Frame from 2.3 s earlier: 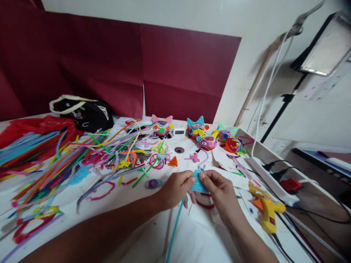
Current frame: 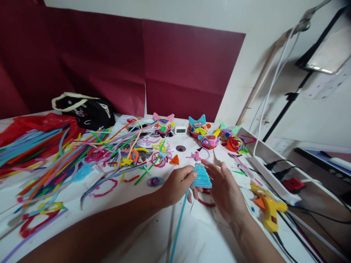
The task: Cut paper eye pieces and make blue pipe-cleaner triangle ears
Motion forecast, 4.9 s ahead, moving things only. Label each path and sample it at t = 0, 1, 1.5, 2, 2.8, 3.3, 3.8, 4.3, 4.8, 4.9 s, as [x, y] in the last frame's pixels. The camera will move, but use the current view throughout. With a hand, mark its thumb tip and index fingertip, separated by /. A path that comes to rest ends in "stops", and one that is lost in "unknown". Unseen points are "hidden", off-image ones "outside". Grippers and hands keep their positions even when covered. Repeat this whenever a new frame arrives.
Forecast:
blue pipe-cleaner triangle ear: [202, 178] [201, 184] [201, 184] [201, 184] [202, 188] [204, 186] [208, 181] stops
long light-blue pipe cleaner: [179, 221] [174, 223] [168, 224] [165, 226] [160, 227] [159, 228] [157, 228] [157, 225] [158, 227] [158, 228]
left hand: [200, 174]/[198, 182] [201, 177]/[202, 187] [201, 175]/[205, 185] [203, 182]/[200, 192] [201, 183]/[196, 196] [203, 183]/[198, 195] [199, 183]/[202, 184] [198, 181]/[202, 185] [199, 182]/[203, 189] [199, 183]/[203, 190]
right hand: [223, 163]/[204, 162] [202, 173]/[196, 171] [202, 173]/[196, 168] [202, 174]/[195, 168] [202, 174]/[198, 175] [204, 174]/[201, 175] [211, 168]/[209, 170] stops

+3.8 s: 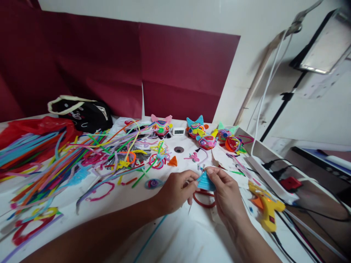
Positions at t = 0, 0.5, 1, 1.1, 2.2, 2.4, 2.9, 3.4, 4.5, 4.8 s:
right hand: [209, 169]/[206, 171] [210, 169]/[208, 170] [211, 169]/[208, 172] [210, 169]/[209, 172] [210, 169]/[209, 172] [211, 170]/[208, 171] [210, 171]/[207, 173] [210, 169]/[207, 168] stops

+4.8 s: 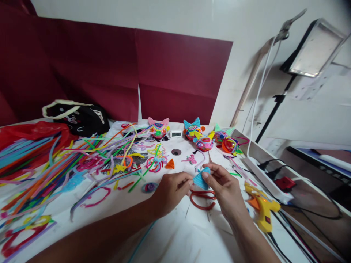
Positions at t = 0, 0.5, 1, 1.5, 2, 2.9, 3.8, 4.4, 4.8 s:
blue pipe-cleaner triangle ear: [201, 180] [200, 181] [202, 178] [201, 181] [200, 208] [196, 196] [190, 186] [190, 188] [190, 190]
long light-blue pipe cleaner: [149, 231] [151, 228] [134, 215] [153, 106] [180, 119] [214, 121] [253, 147] [247, 149] [244, 150]
left hand: [192, 183]/[194, 187] [192, 183]/[194, 188] [185, 169]/[188, 169] [194, 172]/[200, 176] [195, 185]/[199, 193] [196, 199]/[190, 193] [188, 193]/[190, 186] [188, 192]/[192, 187] [191, 196]/[194, 187]
right hand: [203, 173]/[204, 168] [202, 175]/[204, 164] [207, 172]/[206, 165] [208, 173]/[204, 167] [196, 192]/[191, 194] [196, 179]/[198, 185] [191, 187]/[189, 188] stops

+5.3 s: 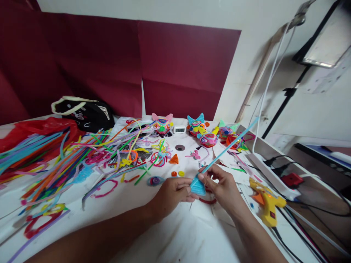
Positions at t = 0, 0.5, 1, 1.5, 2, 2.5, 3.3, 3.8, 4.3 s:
blue pipe-cleaner triangle ear: [198, 187] [198, 188] [198, 189] [197, 188] [196, 189] [196, 189] [192, 192] stops
long light-blue pipe cleaner: [231, 145] [221, 140] [214, 139] [217, 144] [211, 143] [212, 143] [211, 144] [217, 146] [221, 153]
left hand: [196, 188]/[199, 183] [194, 189]/[200, 183] [195, 190]/[200, 184] [196, 190]/[200, 185] [195, 189]/[199, 184] [192, 189]/[197, 185] [194, 185]/[190, 187] stops
right hand: [200, 174]/[200, 173] [199, 175]/[203, 180] [196, 180]/[199, 179] [198, 177]/[201, 182] [194, 179]/[199, 179] [194, 178]/[199, 178] [190, 181]/[195, 180] [197, 173]/[198, 178] [196, 179]/[198, 180]

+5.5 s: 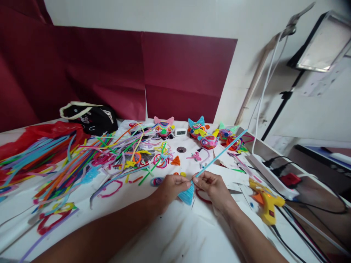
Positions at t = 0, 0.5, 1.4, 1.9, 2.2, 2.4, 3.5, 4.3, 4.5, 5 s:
blue pipe-cleaner triangle ear: [187, 195] [186, 194] [185, 195] [184, 196] [183, 195] [183, 193] [182, 191] stops
long light-blue pipe cleaner: [222, 153] [221, 155] [234, 159] [252, 172] [226, 222] [209, 221] [208, 220] [202, 224] [199, 227] [204, 227]
left hand: [194, 183]/[192, 187] [192, 183]/[193, 187] [192, 183]/[193, 187] [190, 184]/[191, 187] [188, 184]/[187, 189] [188, 182]/[188, 187] [187, 178]/[187, 182] [184, 176]/[185, 179] stops
right hand: [194, 180]/[194, 184] [193, 180]/[195, 184] [197, 184]/[193, 185] [194, 186]/[192, 188] [190, 186]/[189, 188] [191, 185]/[188, 186] [190, 185]/[185, 184] stops

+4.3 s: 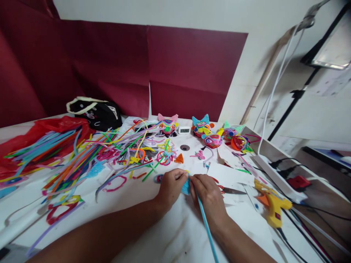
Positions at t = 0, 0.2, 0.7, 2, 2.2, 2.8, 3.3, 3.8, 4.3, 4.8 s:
blue pipe-cleaner triangle ear: [186, 187] [185, 187] [186, 186] [186, 183] [187, 182] [185, 178] [185, 178] [185, 177] [183, 175] [183, 174]
left hand: [188, 174]/[189, 176] [189, 174]/[189, 177] [191, 175]/[190, 176] [190, 172]/[189, 173] [193, 176]/[189, 173] [191, 173]/[187, 170] [190, 172]/[186, 170] stops
right hand: [193, 183]/[186, 179] [193, 184]/[187, 183] [193, 184]/[188, 180] [194, 184]/[194, 190] [195, 183]/[195, 189] [194, 185]/[192, 188] stops

